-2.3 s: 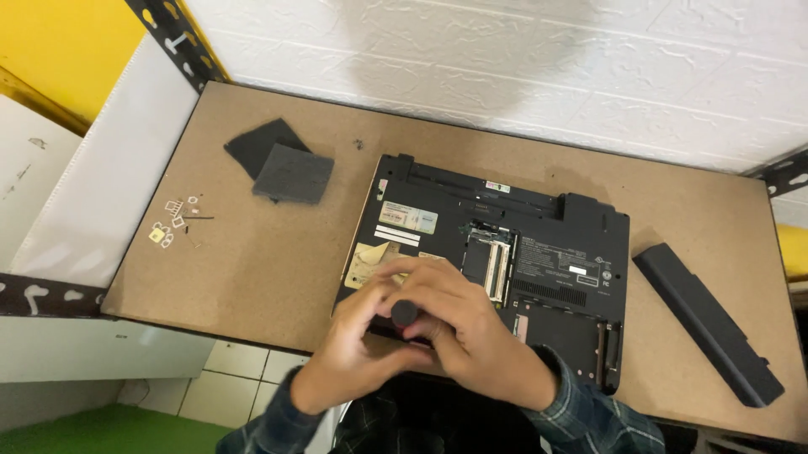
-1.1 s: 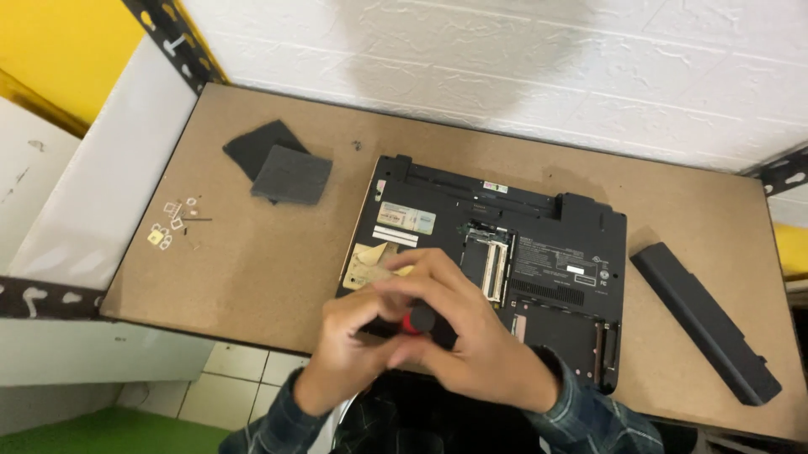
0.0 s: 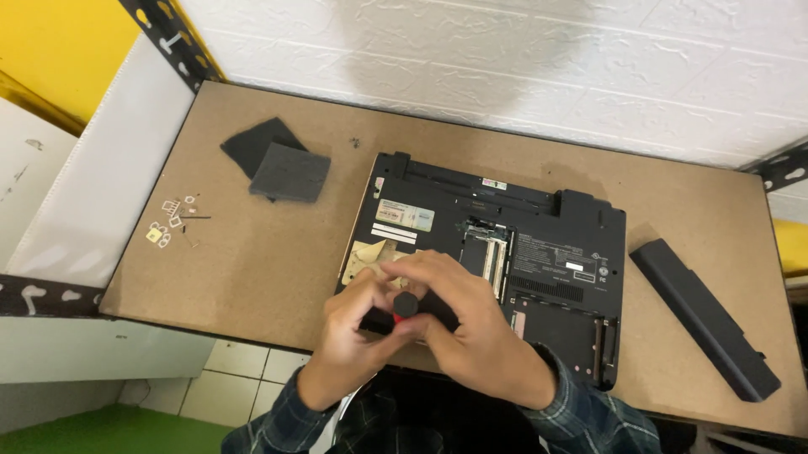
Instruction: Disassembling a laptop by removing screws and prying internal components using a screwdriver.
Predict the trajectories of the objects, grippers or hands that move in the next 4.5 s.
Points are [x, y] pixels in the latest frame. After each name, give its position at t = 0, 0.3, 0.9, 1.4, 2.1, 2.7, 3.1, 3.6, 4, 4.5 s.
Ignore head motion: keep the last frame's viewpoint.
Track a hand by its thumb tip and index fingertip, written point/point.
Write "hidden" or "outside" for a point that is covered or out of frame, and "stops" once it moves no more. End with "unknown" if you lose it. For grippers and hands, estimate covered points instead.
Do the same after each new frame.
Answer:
red and black screwdriver: [404, 309] [407, 305] [411, 302] [406, 303] [431, 292] [483, 258] [524, 225] [511, 228] [433, 293] [277, 277]
tiny dark screw: hidden hidden hidden hidden hidden [413, 299] [350, 156] hidden hidden hidden
left hand: [421, 323]/[388, 323] [418, 326]/[402, 320] [423, 332]/[390, 313] [420, 333]/[421, 297] [402, 319]/[398, 295] [411, 311]/[418, 301] [344, 165]/[350, 157] [345, 154]/[349, 139] [433, 323]/[426, 310] [318, 295]/[324, 283]
right hand: [398, 309]/[378, 264] [398, 326]/[372, 269] [424, 311]/[380, 270] [427, 292]/[391, 273] [424, 295]/[412, 278] [508, 249]/[496, 223] [570, 211]/[562, 190] [540, 219]/[535, 196] [432, 313]/[423, 277] [411, 331]/[405, 313]

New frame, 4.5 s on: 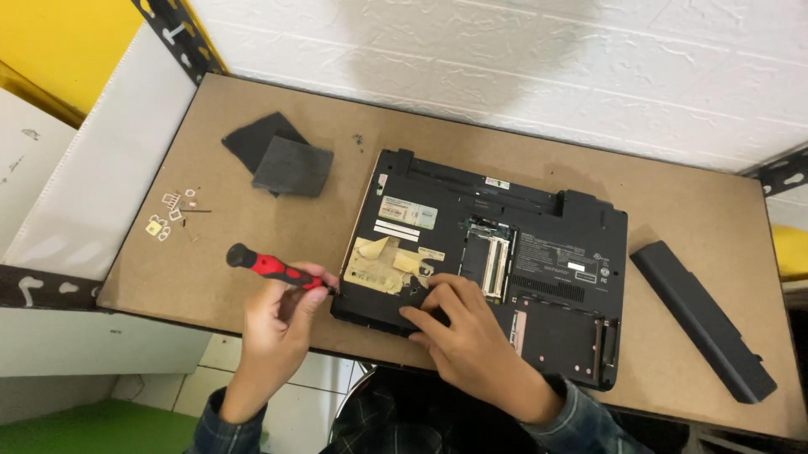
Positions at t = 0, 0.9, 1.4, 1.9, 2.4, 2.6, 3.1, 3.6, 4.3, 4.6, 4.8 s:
red and black screwdriver: [280, 271] [298, 298] [312, 288] [313, 295] [308, 305] [322, 291] stops
left hand: [321, 289]/[327, 278] [325, 312]/[328, 295] [347, 305]/[322, 298] [337, 311]/[327, 287] [347, 306]/[328, 312] [337, 308]/[306, 330] [340, 310]/[351, 301] [335, 306]/[345, 281] [354, 304]/[334, 294] [343, 319]/[329, 302] [357, 318]/[340, 277]
right hand: [413, 328]/[408, 309] [409, 331]/[409, 308] [411, 329]/[405, 309] [305, 294]/[306, 289] [308, 304]/[291, 296] [326, 289]/[290, 271] [321, 294]/[286, 257] [315, 298]/[286, 253] [325, 299]/[294, 262] [310, 323]/[283, 259] [320, 303]/[292, 263]

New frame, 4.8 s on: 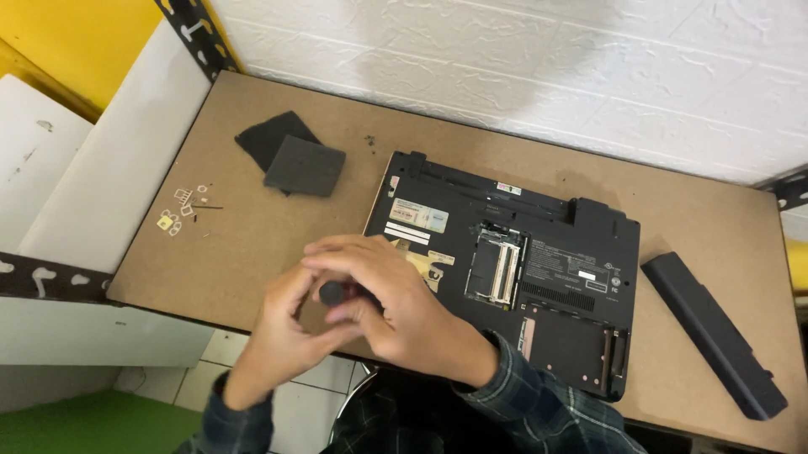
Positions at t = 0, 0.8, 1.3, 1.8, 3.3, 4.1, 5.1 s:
red and black screwdriver: [332, 295] [328, 296] [334, 296] [335, 295] [338, 289] [331, 294] [350, 279]
left hand: [367, 321]/[352, 279] [353, 319]/[324, 300] [365, 315]/[345, 299] [358, 333]/[354, 264] [373, 330]/[359, 289] [357, 314]/[353, 293] [361, 317]/[354, 286]
right hand: [333, 305]/[307, 264] [319, 304]/[304, 259] [326, 300]/[302, 263] [330, 301]/[301, 255] [345, 294]/[307, 257] [338, 299]/[303, 273] [341, 284]/[324, 273]

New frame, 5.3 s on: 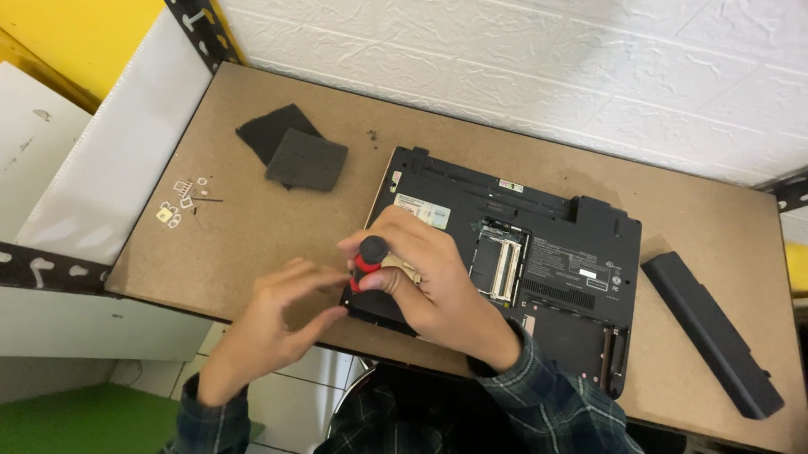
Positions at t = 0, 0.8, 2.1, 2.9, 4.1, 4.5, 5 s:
red and black screwdriver: [366, 264] [379, 259] [391, 241] [371, 256] [337, 270] [334, 282] [335, 286]
left hand: [347, 315]/[357, 284] [338, 296]/[338, 296] [358, 306]/[346, 296] [360, 307]/[355, 281] [346, 299]/[348, 310] [354, 308]/[347, 292] [360, 306]/[350, 279]
right hand: [357, 270]/[343, 251] [374, 264]/[362, 243] [394, 239]/[382, 218] [361, 259]/[358, 245] [318, 289]/[332, 278] [356, 275]/[305, 275] [319, 296]/[304, 282]

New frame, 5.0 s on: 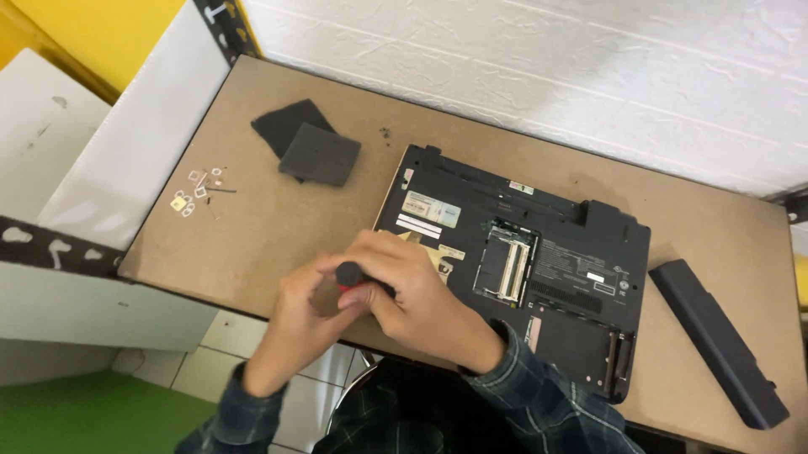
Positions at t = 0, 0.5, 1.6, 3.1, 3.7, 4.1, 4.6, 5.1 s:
red and black screwdriver: [348, 277] [345, 295] [350, 283] [357, 287] [359, 281] [355, 279] [349, 281] [350, 294]
left hand: [371, 300]/[363, 272] [363, 297]/[358, 283] [360, 297]/[364, 296] [359, 310]/[366, 292] [361, 296]/[373, 276] [349, 297]/[335, 317] [374, 292]/[353, 282] [339, 297]/[349, 297]
right hand: [335, 286]/[321, 272] [324, 303]/[319, 279] [358, 274]/[325, 285] [333, 310]/[329, 273] [350, 285]/[335, 245] [342, 280]/[312, 234] [375, 275]/[353, 242] [380, 272]/[371, 246]

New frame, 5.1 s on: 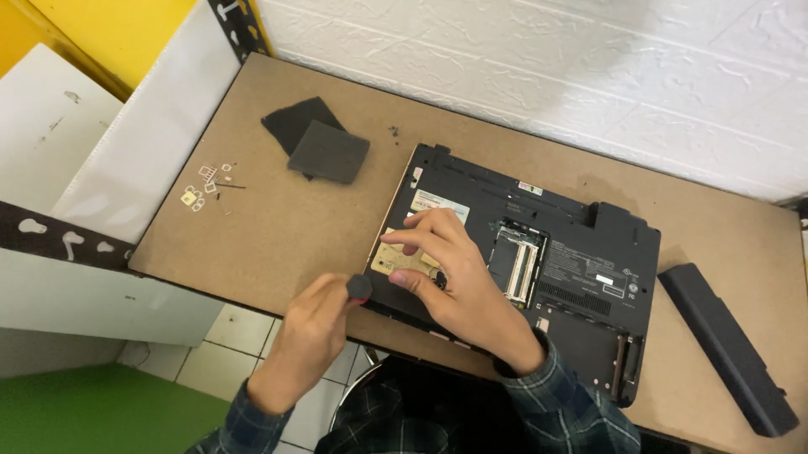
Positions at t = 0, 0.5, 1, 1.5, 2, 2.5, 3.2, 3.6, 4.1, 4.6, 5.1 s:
red and black screwdriver: [359, 291] [362, 292] [367, 290] [364, 287] [363, 282] [373, 277] [412, 248] [415, 250] [422, 243] [417, 245] [417, 238]
left hand: [348, 294]/[358, 295] [357, 298]/[359, 292] [362, 301]/[363, 290] [358, 293]/[363, 281] [355, 293]/[362, 288] [366, 298]/[366, 289] [346, 294]/[357, 300] [345, 295]/[356, 292] [371, 303]/[354, 295] [347, 290]/[350, 310] [358, 284]/[351, 313]
right hand: [391, 270]/[382, 244] [379, 276]/[369, 252] [374, 294]/[360, 261] [358, 287]/[349, 294] [356, 287]/[349, 292] [363, 284]/[360, 291] [402, 251]/[396, 252] [403, 260]/[397, 262] [411, 254]/[400, 250] [407, 256]/[397, 250] [417, 235]/[405, 232]

